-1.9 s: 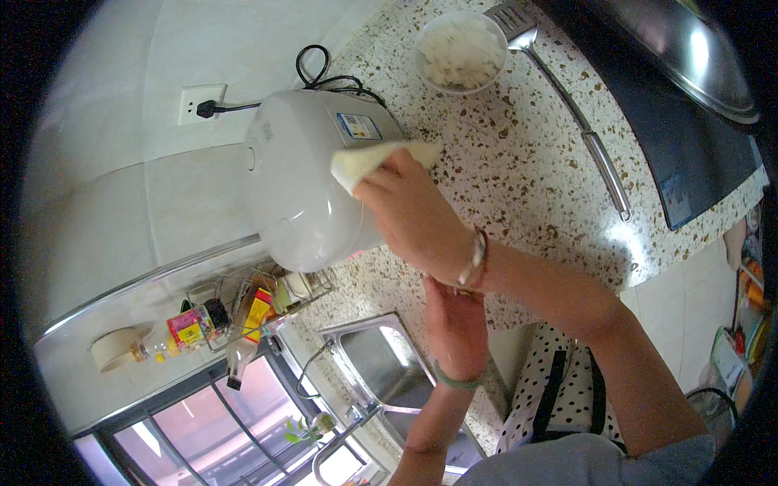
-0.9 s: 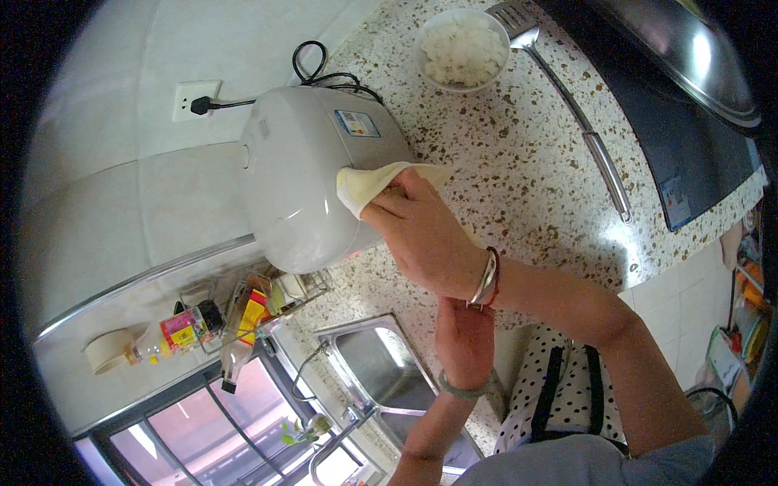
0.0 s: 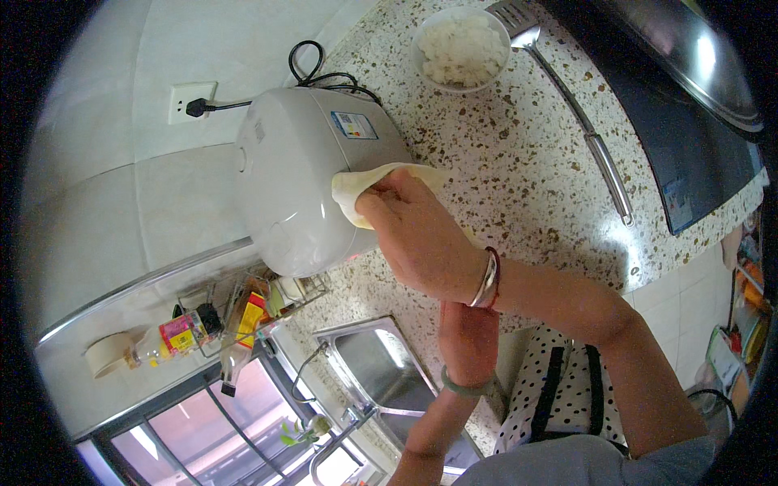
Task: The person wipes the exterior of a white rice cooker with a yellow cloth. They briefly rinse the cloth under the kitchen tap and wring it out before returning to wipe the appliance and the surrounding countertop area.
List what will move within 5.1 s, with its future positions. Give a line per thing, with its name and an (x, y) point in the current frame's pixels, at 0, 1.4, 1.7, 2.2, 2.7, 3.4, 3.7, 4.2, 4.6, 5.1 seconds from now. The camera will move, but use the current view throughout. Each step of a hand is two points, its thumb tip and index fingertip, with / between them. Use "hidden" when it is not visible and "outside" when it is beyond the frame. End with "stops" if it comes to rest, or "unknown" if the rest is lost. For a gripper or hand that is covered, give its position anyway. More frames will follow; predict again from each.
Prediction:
pale yellow cleaning cloth: (372, 182) (371, 184) (357, 122) (337, 116) (374, 110) (409, 126) (409, 151) (417, 123) (408, 132) (447, 193)
left hand: (442, 286)/(456, 255) (440, 291)/(458, 261) (419, 276)/(436, 239) (413, 275)/(427, 238) (445, 249)/(456, 219) (461, 224)/(475, 204) (463, 277)/(466, 262) (478, 282)/(475, 262) (485, 282)/(484, 265) (443, 240)/(436, 208)
right hand: (367, 222)/(355, 195) (365, 226)/(354, 203) (341, 176)/(330, 159) (325, 173)/(317, 152) (384, 146)/(356, 123) (414, 149)/(396, 131) (416, 189)/(399, 164) (412, 155)/(397, 132) (410, 157)/(394, 140) (398, 125)/(388, 113)

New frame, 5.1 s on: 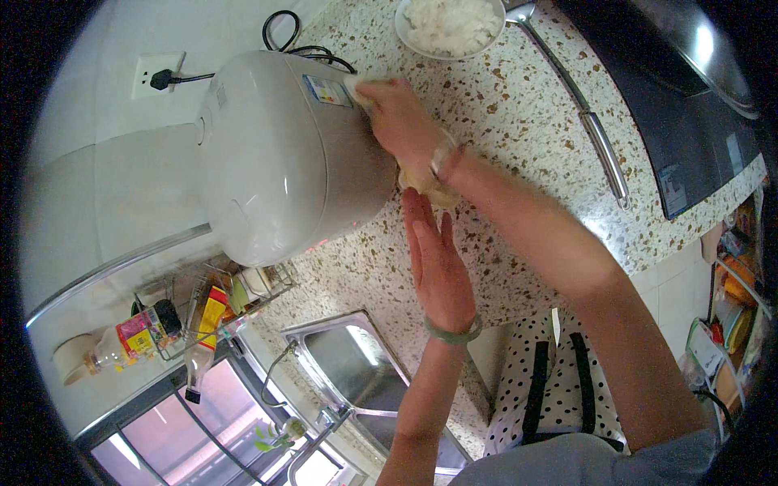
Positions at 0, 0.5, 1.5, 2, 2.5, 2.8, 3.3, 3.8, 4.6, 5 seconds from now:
pale yellow cleaning cloth: (419, 180) (419, 170) (425, 243) (387, 138) (387, 185) (386, 174) (399, 167) (386, 176) (377, 172) (369, 173)
left hand: (416, 228)/(408, 195) (421, 233)/(413, 199) (389, 290)/(394, 255) (413, 259)/(417, 224) (421, 286)/(423, 255) (425, 278)/(431, 248) (420, 267)/(428, 239) (424, 272)/(430, 244) stops
right hand: (366, 107)/(355, 95) (364, 94)/(352, 83) (419, 267)/(401, 250) (389, 172)/(378, 152) (394, 227)/(375, 203) (395, 218)/(376, 189) (400, 200)/(383, 174) (389, 211)/(371, 186) (387, 207)/(370, 180) (381, 209)/(366, 184)

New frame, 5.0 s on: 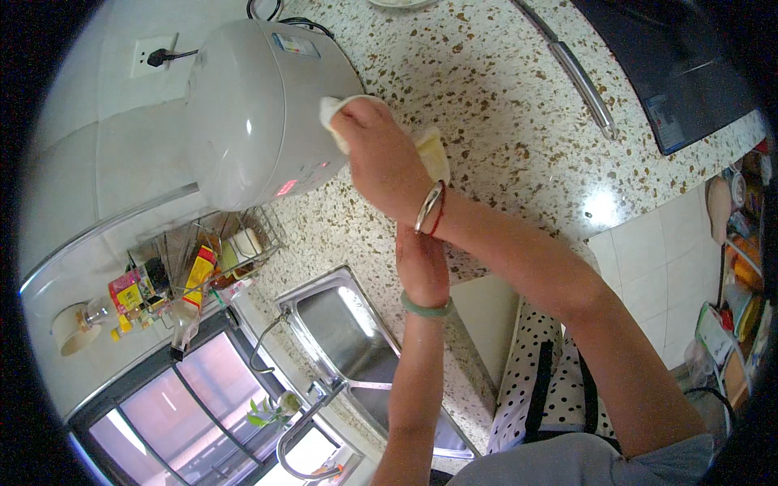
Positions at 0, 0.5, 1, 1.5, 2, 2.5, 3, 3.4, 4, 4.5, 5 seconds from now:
pale yellow cleaning cloth: (343, 109) (333, 102) (326, 113) (336, 116) (357, 133) (359, 142) (360, 112) (346, 95) (368, 82) (388, 164) (404, 165)
left hand: (408, 216)/(414, 188) (408, 215)/(416, 189) (404, 222)/(411, 197) (407, 224)/(412, 200) (431, 224)/(422, 204) (422, 223)/(419, 205) (426, 221)/(420, 199) (427, 219)/(420, 195) (432, 219)/(421, 192) (444, 225)/(434, 201) (458, 216)/(450, 195)
right hand: (356, 145)/(340, 119) (344, 141)/(330, 113) (341, 158)/(318, 133) (337, 163)/(322, 135) (359, 172)/(331, 147) (364, 178)/(330, 155) (360, 152)/(348, 125) (351, 137)/(337, 113) (363, 122)/(354, 92) (380, 151)/(379, 136) (385, 153)/(391, 145)

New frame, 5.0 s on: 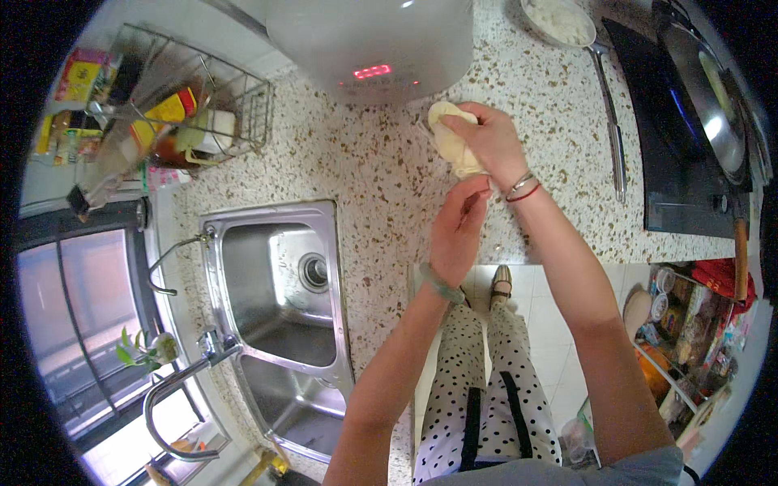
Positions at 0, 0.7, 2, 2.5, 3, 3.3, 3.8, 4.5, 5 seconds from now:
pale yellow cleaning cloth: (452, 137) (465, 126) (402, 130) (403, 128) (442, 143) (368, 174) (324, 120) (317, 89) (321, 98)
left hand: (484, 203)/(485, 183) (494, 198)/(493, 181) (456, 196)/(450, 169) (466, 200)/(465, 178) (446, 203)/(438, 179) (383, 192)/(361, 173) (302, 113)/(303, 103) (343, 105)/(325, 79) (355, 122)/(330, 81)
right hand: (449, 116)/(449, 116) (447, 93)/(455, 96) (392, 95)/(389, 99) (391, 94)/(388, 98) (438, 110)/(435, 111) (378, 157)/(373, 155) (394, 173)/(393, 157) (408, 186)/(397, 172) (414, 189)/(400, 176)

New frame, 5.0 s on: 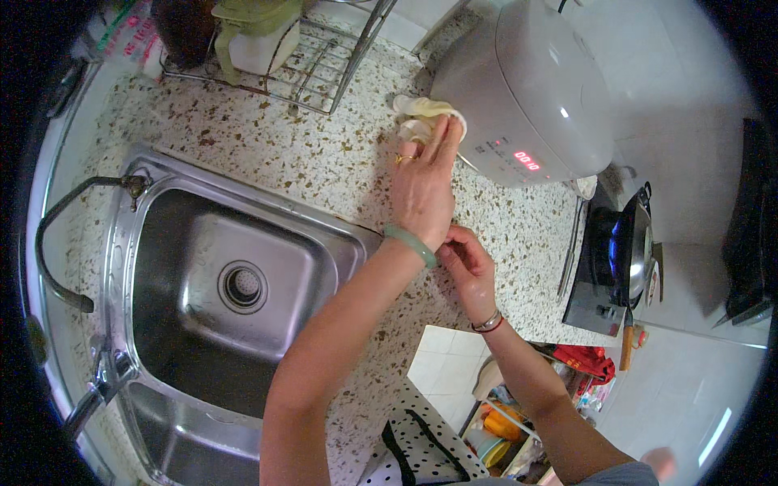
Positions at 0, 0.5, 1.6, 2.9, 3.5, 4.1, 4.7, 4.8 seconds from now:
pale yellow cleaning cloth: (425, 117) (425, 117) (443, 39) (408, 63) (405, 84) (436, 135) (439, 123) (445, 122)
left hand: (439, 164)/(459, 116) (442, 172)/(455, 123) (480, 64)/(484, 47) (461, 31)/(465, 40) (464, 63)/(466, 55) (446, 135)/(445, 111) (439, 99)/(440, 86) (443, 96)/(445, 84)

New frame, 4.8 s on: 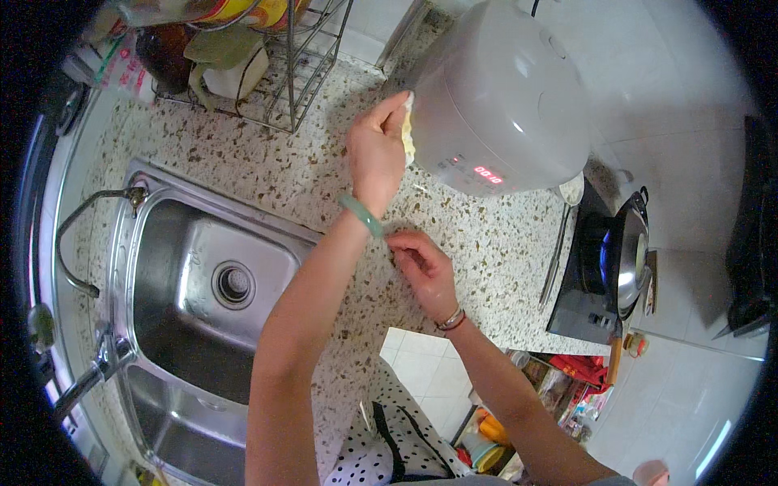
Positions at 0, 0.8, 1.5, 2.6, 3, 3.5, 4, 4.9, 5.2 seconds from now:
pale yellow cleaning cloth: (406, 134) (375, 166) (402, 164) (424, 226) (430, 278) (415, 224) (416, 200) (469, 215) (463, 242)
left hand: (402, 109)/(406, 96) (400, 190)/(405, 169) (400, 150)/(393, 138) (421, 241)/(429, 228) (437, 270)/(434, 254) (417, 213)/(413, 201) (426, 192)/(411, 181) (477, 210)/(465, 193) (453, 255)/(450, 221)
right hand: (400, 253)/(395, 243) (402, 254)/(394, 245) (399, 249)/(393, 243) (449, 253)/(441, 243) (453, 263)/(445, 263) (441, 212)/(427, 212) (439, 179)/(425, 180) (484, 198)/(471, 194) (484, 232)/(478, 223)

